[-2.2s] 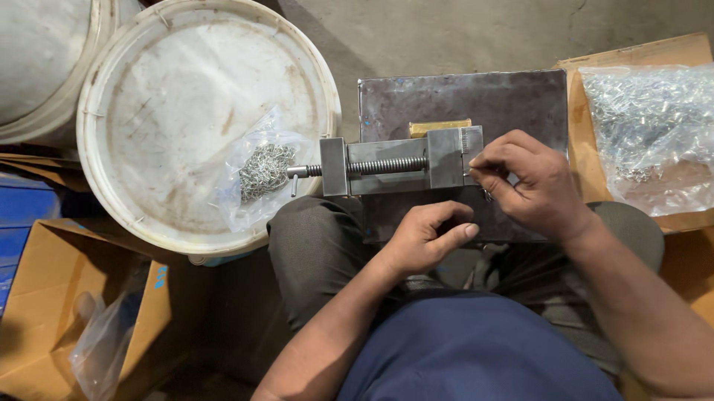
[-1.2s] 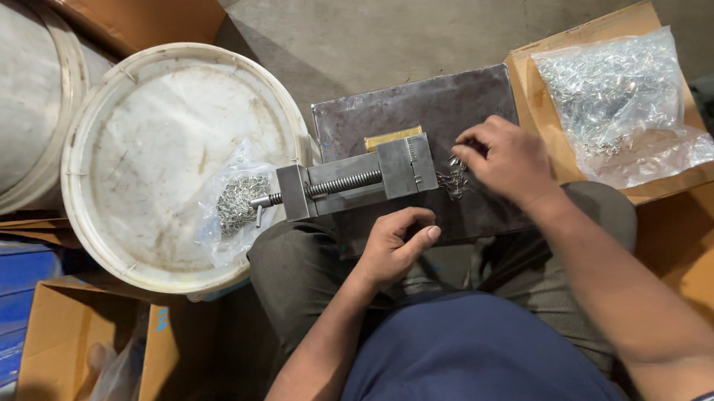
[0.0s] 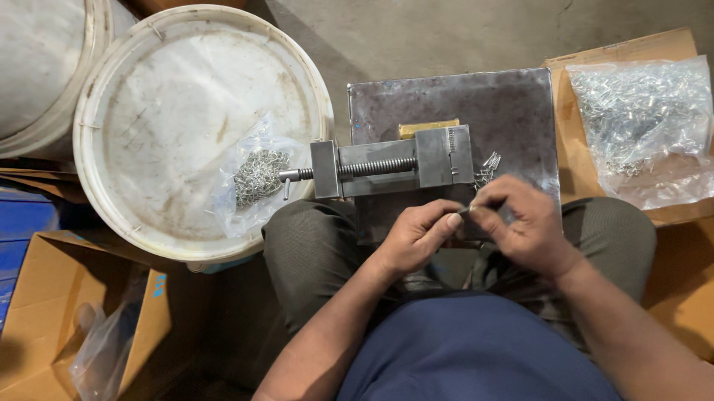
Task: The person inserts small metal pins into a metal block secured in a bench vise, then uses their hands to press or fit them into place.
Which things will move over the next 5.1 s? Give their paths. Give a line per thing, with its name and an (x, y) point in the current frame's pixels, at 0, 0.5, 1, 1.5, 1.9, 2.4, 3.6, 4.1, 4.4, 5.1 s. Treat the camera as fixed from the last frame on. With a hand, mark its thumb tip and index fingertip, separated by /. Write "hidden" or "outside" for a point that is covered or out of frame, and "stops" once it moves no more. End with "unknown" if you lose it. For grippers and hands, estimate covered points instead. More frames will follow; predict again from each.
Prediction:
small metal pin: (464, 209) (457, 168) (453, 170) (453, 170) (453, 170) (453, 170) hidden hidden hidden hidden
small metal pin: hidden hidden hidden (497, 156) (500, 169) (465, 214) (453, 171) (453, 171) (453, 171) hidden
left hand: (457, 221)/(465, 216) (464, 229)/(464, 215) (461, 229)/(461, 216) (457, 231)/(456, 221) (466, 228)/(461, 216) (462, 225)/(465, 224) (464, 230)/(463, 218) (459, 232)/(457, 222) (459, 233)/(457, 222) (470, 229)/(470, 206)
right hand: (474, 209)/(479, 203) (461, 176)/(468, 166) (517, 151)/(517, 142) (499, 162)/(503, 154) (503, 169)/(508, 167) (473, 219)/(475, 212) (504, 163)/(504, 155) (498, 176)/(502, 171) (496, 174)/(501, 171) (495, 213)/(490, 220)

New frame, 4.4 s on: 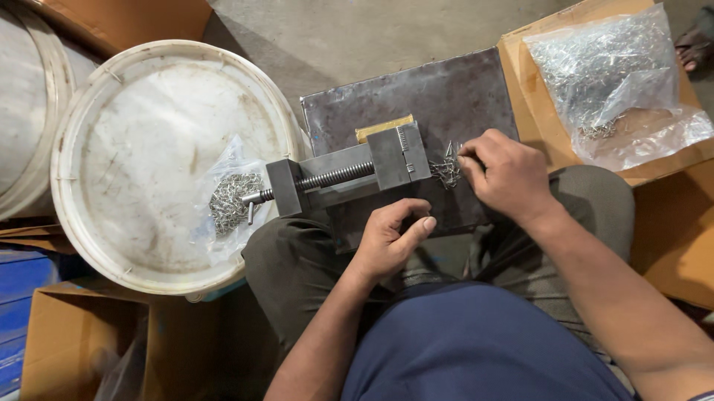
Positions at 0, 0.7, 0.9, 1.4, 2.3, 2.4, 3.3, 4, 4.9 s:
small metal pin: hidden (450, 202) (442, 206) (432, 205) (434, 156) (427, 152) (420, 158) hidden hidden
small metal pin: hidden hidden hidden hidden (430, 201) (429, 200) (430, 207) (424, 159) hidden
left hand: (432, 223)/(430, 212) (441, 218)/(439, 195) (436, 214)/(437, 211) (423, 210)/(430, 222) (421, 202)/(425, 219) (420, 204)/(425, 218) (420, 208)/(428, 222) (419, 204)/(424, 221) (420, 210)/(428, 224)
right hand: (460, 158)/(465, 154) (467, 197)/(463, 205) (457, 199)/(453, 206) (437, 213)/(437, 203) (440, 158)/(446, 150) (430, 155)/(436, 144) (433, 214)/(435, 204) (437, 160)/(442, 152) (436, 215)/(434, 201)

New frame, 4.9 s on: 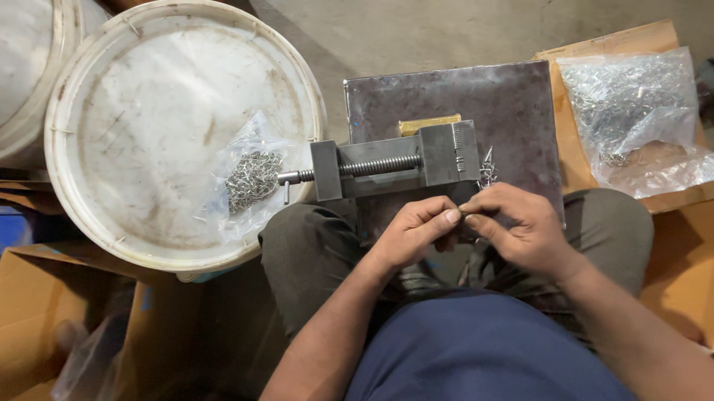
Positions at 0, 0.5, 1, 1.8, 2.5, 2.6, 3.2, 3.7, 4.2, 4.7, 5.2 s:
small metal pin: (461, 214) (462, 205) (463, 160) hidden hidden hidden hidden hidden hidden hidden hidden
small metal pin: hidden hidden hidden hidden hidden hidden (490, 181) (472, 179) (478, 191) (479, 198) (477, 201)
left hand: (452, 214)/(456, 229) (456, 218)/(461, 226) (465, 226)/(463, 223) (464, 226)/(463, 221) (444, 227)/(444, 224) (442, 226)/(441, 225) (461, 223)/(454, 216) (472, 216)/(462, 198) (477, 213)/(465, 190) (484, 213)/(472, 200) (475, 210)/(473, 204)
right hand: (471, 220)/(470, 206) (476, 209)/(478, 202) (471, 168)/(473, 159) (491, 162)/(488, 150) (478, 202)/(483, 187) (480, 195)/(485, 188) (494, 184)/(498, 179) (486, 187)/(488, 181) (493, 188)/(486, 190) (490, 195)/(484, 197) (486, 200)/(479, 196)

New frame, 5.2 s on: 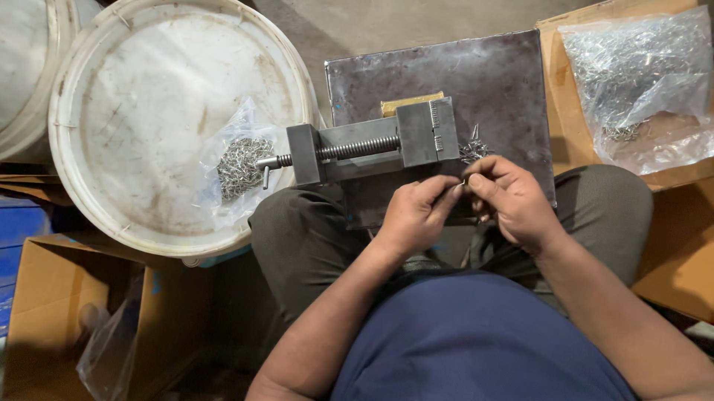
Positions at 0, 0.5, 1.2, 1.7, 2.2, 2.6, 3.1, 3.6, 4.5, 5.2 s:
small metal pin: (464, 182) (459, 176) (441, 147) hidden hidden hidden hidden hidden hidden hidden
small metal pin: hidden hidden hidden (459, 187) (462, 203) (457, 194) (446, 154) (445, 152) hidden hidden
left hand: (460, 191)/(459, 185) (456, 198)/(462, 189) (454, 197)/(457, 191) (444, 207)/(437, 213) (455, 207)/(456, 194) (452, 200)/(454, 201) (457, 203)/(458, 192) (458, 204)/(459, 193) (451, 207)/(448, 200) (448, 207)/(445, 200)
right hand: (474, 181)/(468, 177) (469, 178)/(473, 173) (451, 154)/(452, 145) (473, 198)/(476, 186) (471, 201)/(466, 204) (465, 198)/(468, 192) (453, 157)/(459, 146) (450, 159)/(453, 148) (494, 171)/(496, 161) (482, 180)/(490, 171)

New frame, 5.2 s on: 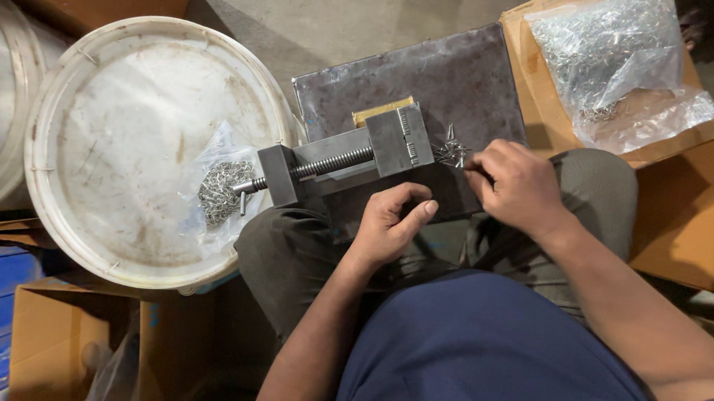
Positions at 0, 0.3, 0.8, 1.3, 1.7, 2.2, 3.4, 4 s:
small metal pin: (462, 167) (459, 177) (445, 182) (467, 156) (423, 154) (418, 153) hidden hidden
left hand: (434, 206)/(431, 200) (440, 206)/(436, 185) (440, 194)/(438, 195) (429, 198)/(427, 195) (441, 202)/(433, 198) (443, 204)/(435, 201) (437, 209)/(430, 208) (409, 212)/(406, 215)
right hand: (466, 175)/(473, 165) (469, 182)/(467, 185) (449, 186)/(445, 172) (478, 155)/(478, 151) (438, 154)/(442, 148) (426, 156)/(430, 148) (483, 176)/(485, 165) (467, 165)/(469, 161)

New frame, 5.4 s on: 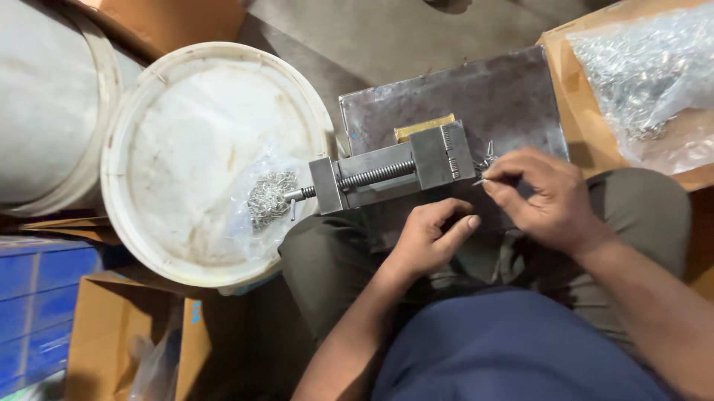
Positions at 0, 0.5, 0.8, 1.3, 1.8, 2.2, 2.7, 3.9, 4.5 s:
small metal pin: (479, 182) (455, 176) (452, 174) (450, 171) hidden hidden hidden hidden hidden
small metal pin: hidden hidden hidden hidden hidden (512, 184) (511, 184) (446, 171) (448, 168)
left hand: (475, 220)/(472, 211) (476, 224)/(474, 212) (474, 225)/(469, 199) (476, 228)/(467, 189) (472, 232)/(455, 188) (469, 194)/(462, 180) (463, 193)/(459, 176) (444, 206)/(429, 186) (443, 204)/(428, 183)
right hand: (490, 183)/(495, 173) (462, 179)/(466, 169) (460, 178)/(463, 167) (457, 179)/(457, 167) (518, 176)/(520, 164) (518, 193)/(521, 179) (514, 194)/(520, 180) (460, 175)/(439, 153) (460, 169)/(459, 150)

